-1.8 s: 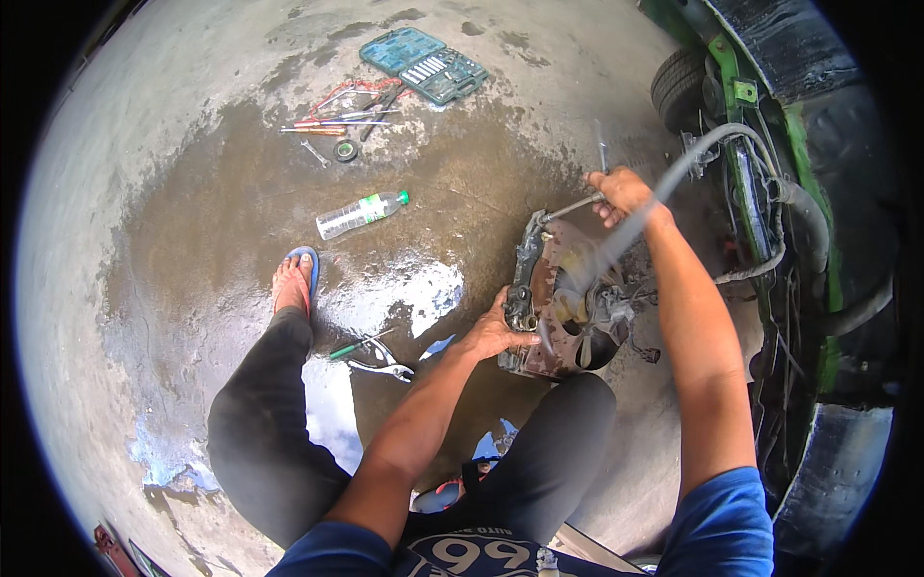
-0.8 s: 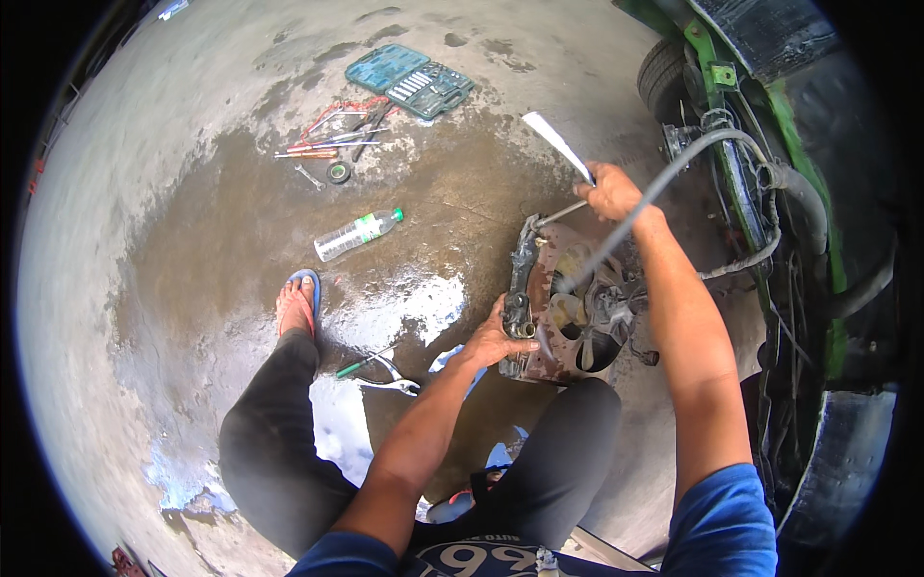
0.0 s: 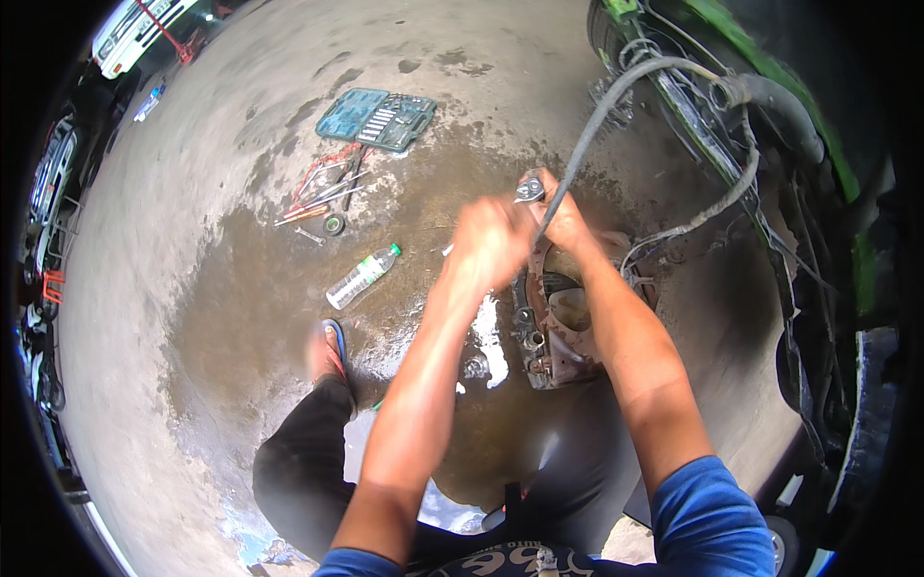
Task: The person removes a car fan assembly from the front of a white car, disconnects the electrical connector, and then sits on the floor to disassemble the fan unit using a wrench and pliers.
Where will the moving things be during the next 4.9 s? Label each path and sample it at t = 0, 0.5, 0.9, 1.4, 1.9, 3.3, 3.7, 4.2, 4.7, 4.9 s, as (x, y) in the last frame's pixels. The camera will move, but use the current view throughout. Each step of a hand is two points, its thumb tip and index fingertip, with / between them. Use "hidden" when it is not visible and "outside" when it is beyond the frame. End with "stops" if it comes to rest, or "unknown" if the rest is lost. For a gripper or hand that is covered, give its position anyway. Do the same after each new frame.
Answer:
radiator with rusty fan assembly: (575, 307) (575, 307) (575, 307) (575, 307) (575, 307) (573, 290) (572, 288) (573, 288) (576, 301) (576, 301)
chrome ratchet wrench: (494, 216) (497, 219) (485, 200) (387, 350) (406, 348) stops
socket extension bar: (531, 211) (532, 214) (511, 215) (523, 234) (513, 238) (538, 303) (538, 307) (536, 315) (544, 258) (546, 258)
left hand: (538, 230)/(522, 238) (535, 181)/(520, 206) (526, 159)/(491, 184) (428, 316)/(415, 314) (452, 296)/(449, 288) (540, 328)/(540, 314) (535, 329)/(531, 313) (522, 345)/(519, 328) (496, 294)/(501, 285) (472, 299)/(477, 290)
right hand: (522, 203)/(522, 183) (526, 208)/(523, 191) (506, 210)/(517, 203) (525, 220)/(539, 215) (517, 227)/(525, 221) (548, 300)/(545, 294) (535, 307)/(550, 298) (547, 297)/(558, 288) (578, 226)/(584, 244) (582, 229)/(592, 245)

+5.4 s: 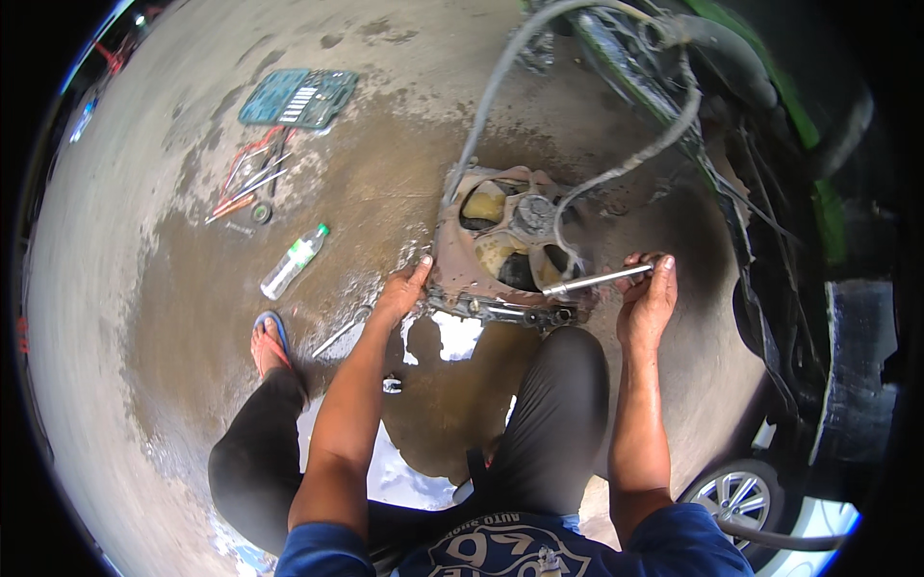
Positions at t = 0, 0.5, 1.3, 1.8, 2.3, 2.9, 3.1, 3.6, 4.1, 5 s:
radiator with rusty fan assembly: (508, 245) (520, 245) (531, 263) (508, 224) (505, 225) (529, 242) (534, 238) (523, 231) stops
chrome ratchet wrench: (341, 333) (341, 333) (341, 333) (341, 333) (341, 333) (341, 333) (341, 333) (339, 332) (404, 302) (427, 292)
socket extension bar: (598, 278) (617, 235) (667, 290) (535, 276) (486, 279) (480, 294) (470, 294) (454, 282) (445, 277) (451, 270)
left hand: (427, 267)/(417, 273) (432, 255)/(406, 253) (487, 345)/(465, 340) (456, 278)/(439, 278) (480, 289)/(475, 280) (486, 298)/(480, 288) (484, 299)/(480, 288) (365, 322)/(352, 316) (418, 275)/(419, 290) (435, 270)/(419, 276)
right hand: (666, 254)/(643, 258) (668, 251)/(652, 246) (730, 305)/(709, 294) (527, 284)/(525, 278) (492, 281)/(497, 270) (489, 294)/(492, 283) (472, 295)/(473, 283) (451, 292)/(456, 279) (448, 283)/(446, 271) (451, 280)/(443, 258)

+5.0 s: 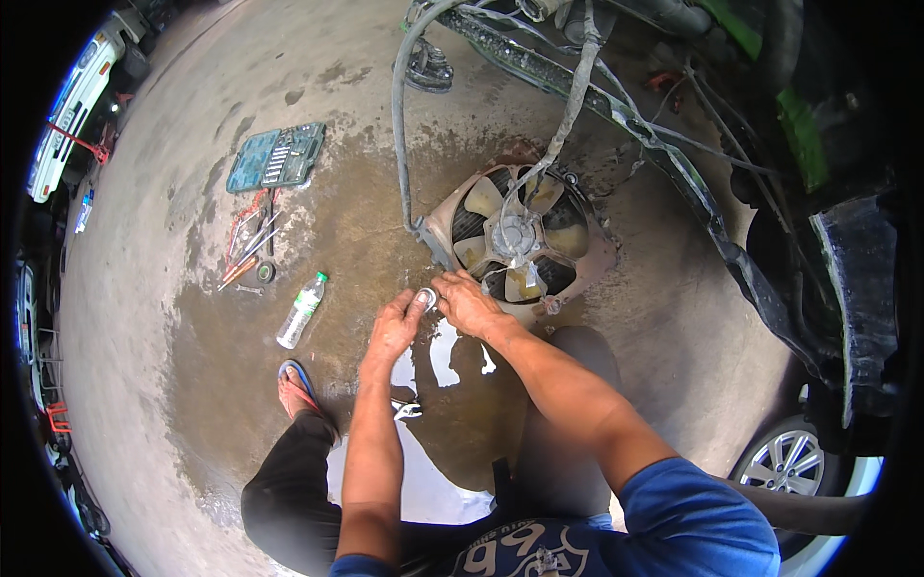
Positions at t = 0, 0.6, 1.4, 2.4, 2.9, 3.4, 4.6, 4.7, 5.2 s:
chrome ratchet wrench: (407, 320) (409, 322) (391, 339) (415, 335) (414, 332) (426, 398) (428, 350) (422, 343) (420, 342)
socket extension bar: (442, 291) (441, 291) (412, 312) (438, 296) (434, 296) (425, 331) (422, 312) (425, 306) (437, 284)
left hand: (423, 295)/(413, 303) (432, 307)/(421, 292) (411, 315)/(393, 308) (427, 302)/(414, 304) (420, 292)/(407, 300) (393, 343)/(399, 356) (408, 280)/(396, 293) (418, 287)/(399, 288) (438, 289)/(421, 277)
right hand: (444, 300)/(434, 281) (606, 211)/(617, 212) (603, 236)/(605, 236) (608, 231)/(604, 230) (605, 232)/(599, 234) (608, 255)/(595, 260) stops

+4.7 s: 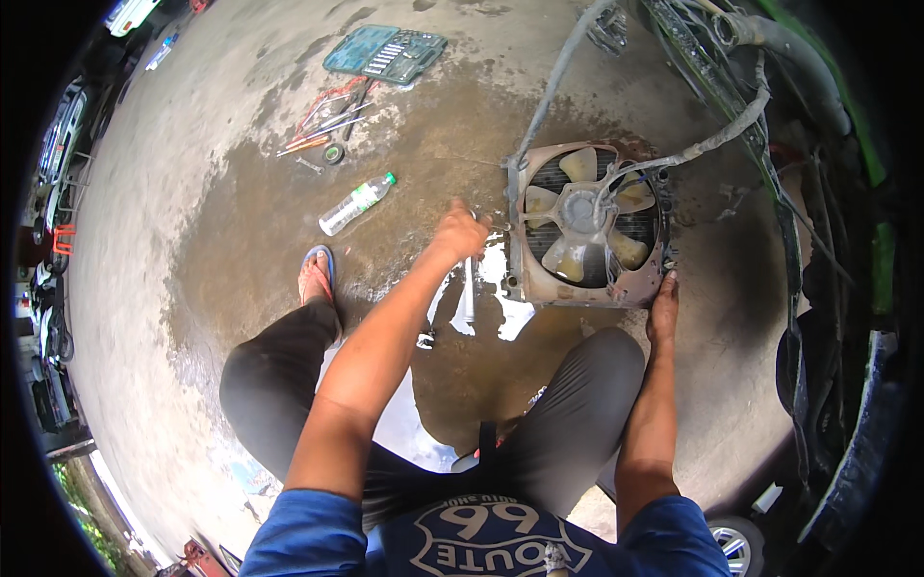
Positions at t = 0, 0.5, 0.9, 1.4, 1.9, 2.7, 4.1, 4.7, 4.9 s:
chrome ratchet wrench: (469, 274) (467, 272) (510, 263) (495, 261) (493, 258) (492, 237) (480, 257) (530, 239) (532, 219)
socket extension bar: (484, 241) (505, 226) hidden hidden hidden hidden hidden (505, 212) (507, 209)
left hand: (486, 221)/(466, 214) (505, 230)/(492, 212) (497, 201)/(490, 207) (493, 203)/(484, 210) (493, 202)/(483, 208) (494, 190)/(480, 198) (518, 207)/(505, 213) (498, 177)/(497, 192) (497, 175)/(500, 188)
right hand: (673, 273)/(660, 270) (670, 271)/(656, 270) (669, 270)/(654, 272) (668, 271)/(652, 273) (666, 275)/(647, 273) (667, 276)/(644, 275) (672, 278)/(643, 277) (671, 287)/(644, 289) (677, 289)/(659, 295)

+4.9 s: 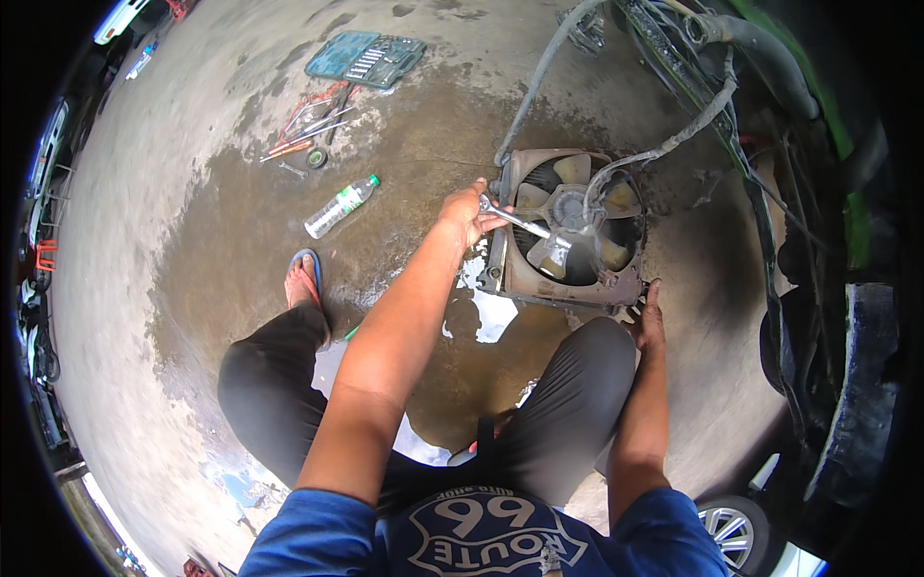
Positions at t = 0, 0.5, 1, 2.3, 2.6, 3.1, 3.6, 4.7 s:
radiator with rusty fan assembly: (569, 228) (555, 217) (556, 232) (561, 213) (547, 226) (540, 221) (539, 225) (541, 231)
chrome ratchet wrench: (515, 219) (507, 221) (503, 208) (503, 296) (532, 300) (535, 288) (530, 236) (526, 234)
socket extension bar: (491, 210) (496, 202) (501, 194) (499, 239) (508, 244) (496, 235) (491, 243) (488, 242)
left hand: (480, 177)/(484, 191) (493, 172)/(506, 189) (490, 189)/(486, 190) (507, 258)/(492, 246) (486, 243)/(506, 253) (486, 240)/(490, 258) (484, 244)/(493, 259) (478, 247)/(487, 264)
right hand: (658, 280)/(641, 288) (510, 245)/(518, 203) (496, 185)/(506, 187) (515, 228)/(515, 237) (542, 213)/(537, 234) (519, 206)/(531, 217) (516, 242)/(520, 226) (513, 246)/(511, 228)

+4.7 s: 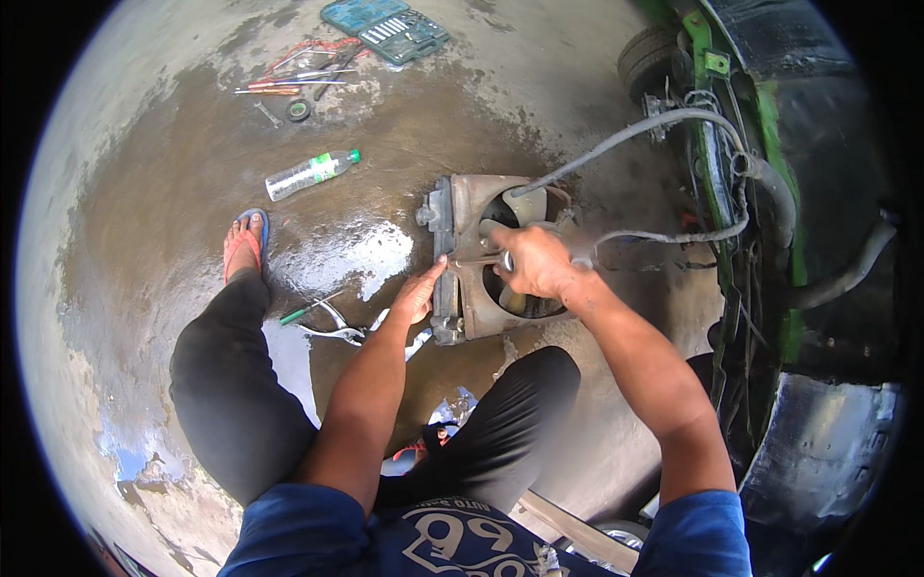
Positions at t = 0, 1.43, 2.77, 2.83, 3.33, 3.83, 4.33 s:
chrome ratchet wrench: (514, 264) (522, 326) (494, 258) (490, 259) (489, 201) (495, 256) (446, 312)
left hand: (444, 257)/(439, 273) (461, 274)/(432, 271) (463, 279)/(435, 273) (462, 280)/(440, 276) (443, 275)/(430, 266) (457, 275)/(423, 273) (458, 279)/(431, 273)
right hand: (498, 272)/(501, 254) (490, 263)/(505, 265) (495, 270)/(485, 229) (491, 275)/(477, 238) (450, 278)/(442, 275) (477, 252)/(529, 202) (499, 286)/(468, 268)

